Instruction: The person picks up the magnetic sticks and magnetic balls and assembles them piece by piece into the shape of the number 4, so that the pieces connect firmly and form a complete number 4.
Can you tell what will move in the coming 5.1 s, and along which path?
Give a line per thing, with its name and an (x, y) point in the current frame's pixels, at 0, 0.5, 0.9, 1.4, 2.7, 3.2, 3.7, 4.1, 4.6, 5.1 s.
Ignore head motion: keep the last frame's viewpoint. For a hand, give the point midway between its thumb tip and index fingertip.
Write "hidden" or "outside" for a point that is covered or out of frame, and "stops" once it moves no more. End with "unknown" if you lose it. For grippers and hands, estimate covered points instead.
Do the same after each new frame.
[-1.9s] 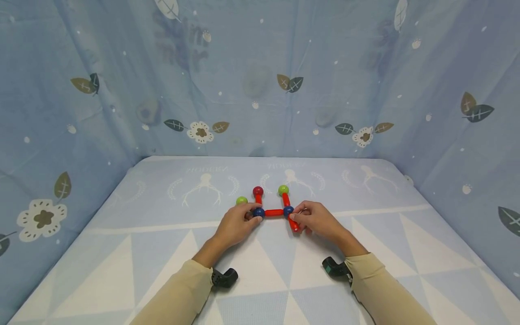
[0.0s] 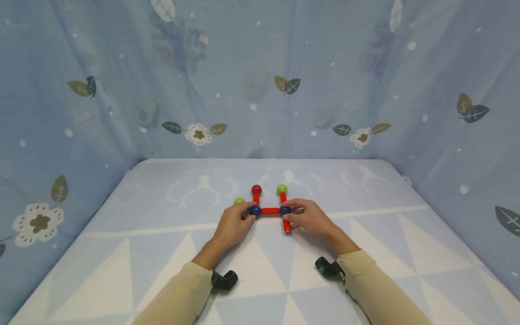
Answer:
green magnetic ball: (239, 202) (239, 202) (239, 202) (239, 202) (242, 201) (244, 202) (261, 211) (269, 223) (278, 233) (278, 231)
left hand: (253, 211) (252, 211) (242, 203) (238, 202) (239, 200) (242, 202) (262, 209) (270, 224) (279, 234) (279, 230)

